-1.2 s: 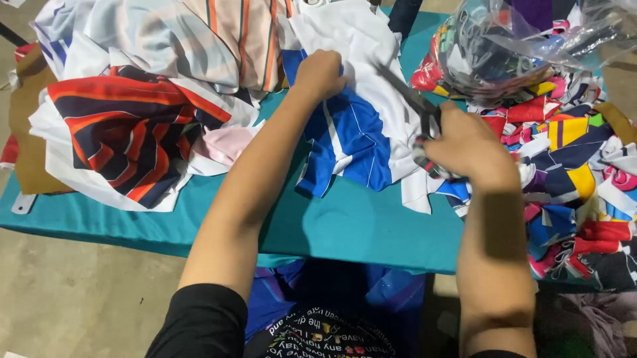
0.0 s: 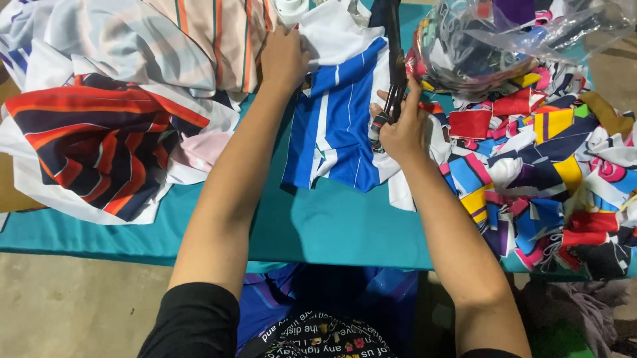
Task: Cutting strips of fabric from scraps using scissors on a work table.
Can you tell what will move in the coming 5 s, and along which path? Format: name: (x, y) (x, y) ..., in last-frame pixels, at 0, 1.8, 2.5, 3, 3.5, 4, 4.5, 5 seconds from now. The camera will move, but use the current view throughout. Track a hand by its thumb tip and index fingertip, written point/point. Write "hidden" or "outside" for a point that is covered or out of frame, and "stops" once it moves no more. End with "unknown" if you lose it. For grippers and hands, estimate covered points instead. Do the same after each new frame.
large black scissors with cloth-wrapped handle: (396, 78) (411, 72) (417, 76) (375, 85) (392, 81) (368, 91) (377, 94) (373, 185)
blue and white striped fabric: (348, 109) (351, 110) (358, 107) (352, 103) (355, 103) (353, 108) (356, 103) (363, 102)
left hand: (305, 50)/(298, 42) (331, 43)/(324, 26) unknown
right hand: (371, 106)/(404, 74) (379, 106)/(414, 74) (393, 107)/(428, 80) (360, 122)/(388, 82) (363, 122)/(401, 82) (353, 127)/(378, 86) (372, 135)/(367, 110) (394, 211)/(364, 191)

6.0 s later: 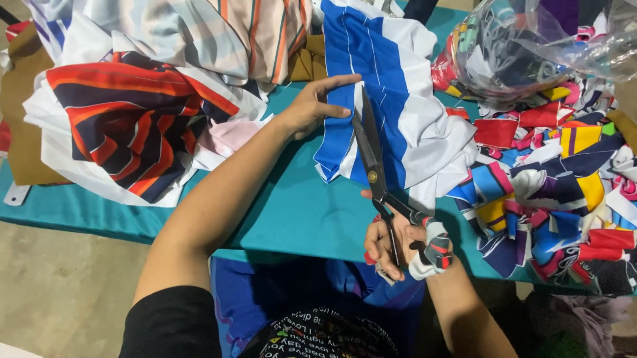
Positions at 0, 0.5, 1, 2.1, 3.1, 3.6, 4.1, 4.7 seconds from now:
large black scissors with cloth-wrapped handle: (375, 179) (364, 158) (358, 138) (355, 146) stops
left hand: (352, 114)/(359, 76) (349, 111)/(354, 63) (340, 103)/(338, 53) (344, 114)/(343, 58) (346, 119)/(347, 61) (346, 120)/(348, 62) (345, 93)/(345, 60) (343, 103)/(344, 58)
right hand: (408, 231)/(359, 203) (386, 210)/(347, 175) (394, 167)/(351, 165) (359, 180)/(339, 161) (354, 184)/(341, 163) (355, 180)/(341, 161) (362, 203)/(341, 160) (357, 176)/(340, 160)

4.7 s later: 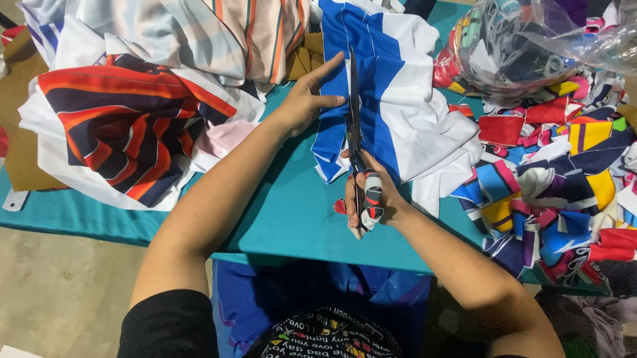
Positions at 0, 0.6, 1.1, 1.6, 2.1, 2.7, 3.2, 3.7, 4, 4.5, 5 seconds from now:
left hand: (343, 100)/(342, 53) (345, 105)/(341, 56) (344, 108)/(342, 56) (346, 105)/(343, 56) (327, 53)/(329, 84) (321, 62)/(315, 82) (314, 57)/(299, 48) (310, 69)/(325, 58) (321, 72)/(327, 51) (328, 82)/(329, 46) (344, 101)/(340, 50)
right hand: (358, 175)/(340, 159) (357, 180)/(343, 160) (354, 180)/(342, 160) (350, 186)/(343, 157) (348, 185)/(336, 164) (365, 183)/(335, 165) (364, 181)/(335, 163) (363, 181)/(339, 163) (371, 175)/(346, 158) stops

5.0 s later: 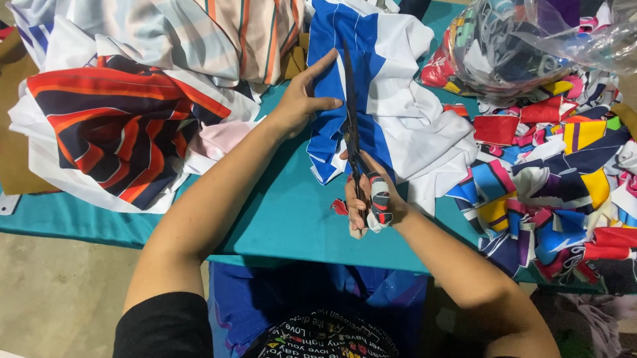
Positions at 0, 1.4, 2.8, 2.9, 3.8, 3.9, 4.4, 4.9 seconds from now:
left hand: (339, 102)/(335, 51) (338, 108)/(333, 50) (336, 105)/(330, 46) (336, 105)/(330, 46) (335, 107)/(331, 47) (336, 109)/(332, 48) (338, 111)/(334, 50) (330, 82)/(331, 50)
right hand: (366, 181)/(340, 160) (357, 203)/(339, 165) (358, 182)/(339, 165) (359, 182)/(338, 166) (354, 196)/(338, 165) (355, 196)/(339, 166) (357, 201)/(339, 164) (347, 192)/(337, 161)

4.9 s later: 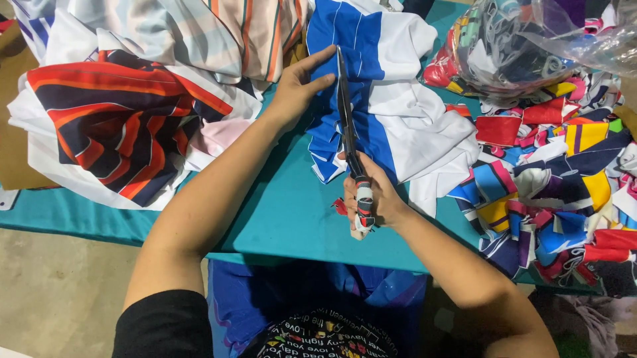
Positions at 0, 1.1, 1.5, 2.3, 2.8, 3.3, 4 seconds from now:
large black scissors with cloth-wrapped handle: (349, 139) (357, 137) (357, 138) (358, 136) (359, 134) (360, 134) (370, 154)
left hand: (333, 79)/(334, 47) (345, 103)/(334, 46) (346, 106)/(335, 48) (349, 111)/(340, 51) (351, 113)/(343, 53) (350, 116)/(344, 55) (314, 68)/(327, 58)
right hand: (349, 189)/(339, 158) (353, 175)/(342, 158) (354, 172)/(342, 158) (349, 180)/(345, 155) (350, 175)/(345, 152) (348, 172)/(346, 149) (369, 202)/(369, 171)

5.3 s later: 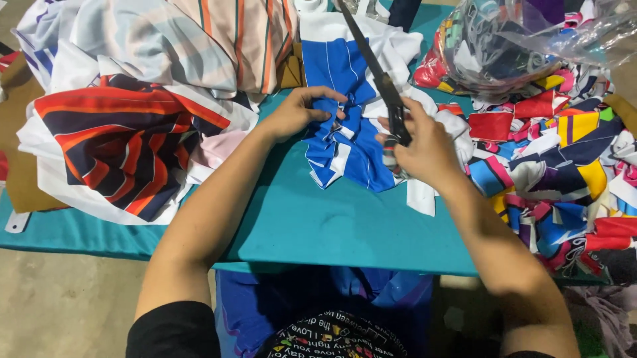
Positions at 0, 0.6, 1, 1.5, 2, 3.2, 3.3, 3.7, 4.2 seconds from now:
large black scissors with cloth-wrapped handle: (386, 87) (381, 95) (454, 81) (366, 100) (395, 85) (429, 92) (429, 83) (414, 100) (405, 119)
blue and white striped fabric: (366, 109) (362, 112) (377, 109) (376, 106) (371, 108) (384, 117) (386, 117) (383, 114) (378, 115)
left hand: (329, 115)/(347, 97) (318, 105)/(336, 95) (326, 111)/(346, 111) (333, 102)/(347, 104) (338, 112)/(350, 114) (394, 96)/(397, 112) (389, 96)/(393, 108) (356, 84)/(371, 85) (336, 73)/(343, 53)
right hand: (382, 149)/(391, 102) (371, 127)/(393, 94) (429, 101)/(466, 78) (358, 139)/(375, 101) (372, 126)/(397, 92) (408, 121)/(438, 84) (398, 115)/(434, 85) (392, 125)/(407, 96) (448, 133)/(400, 140)

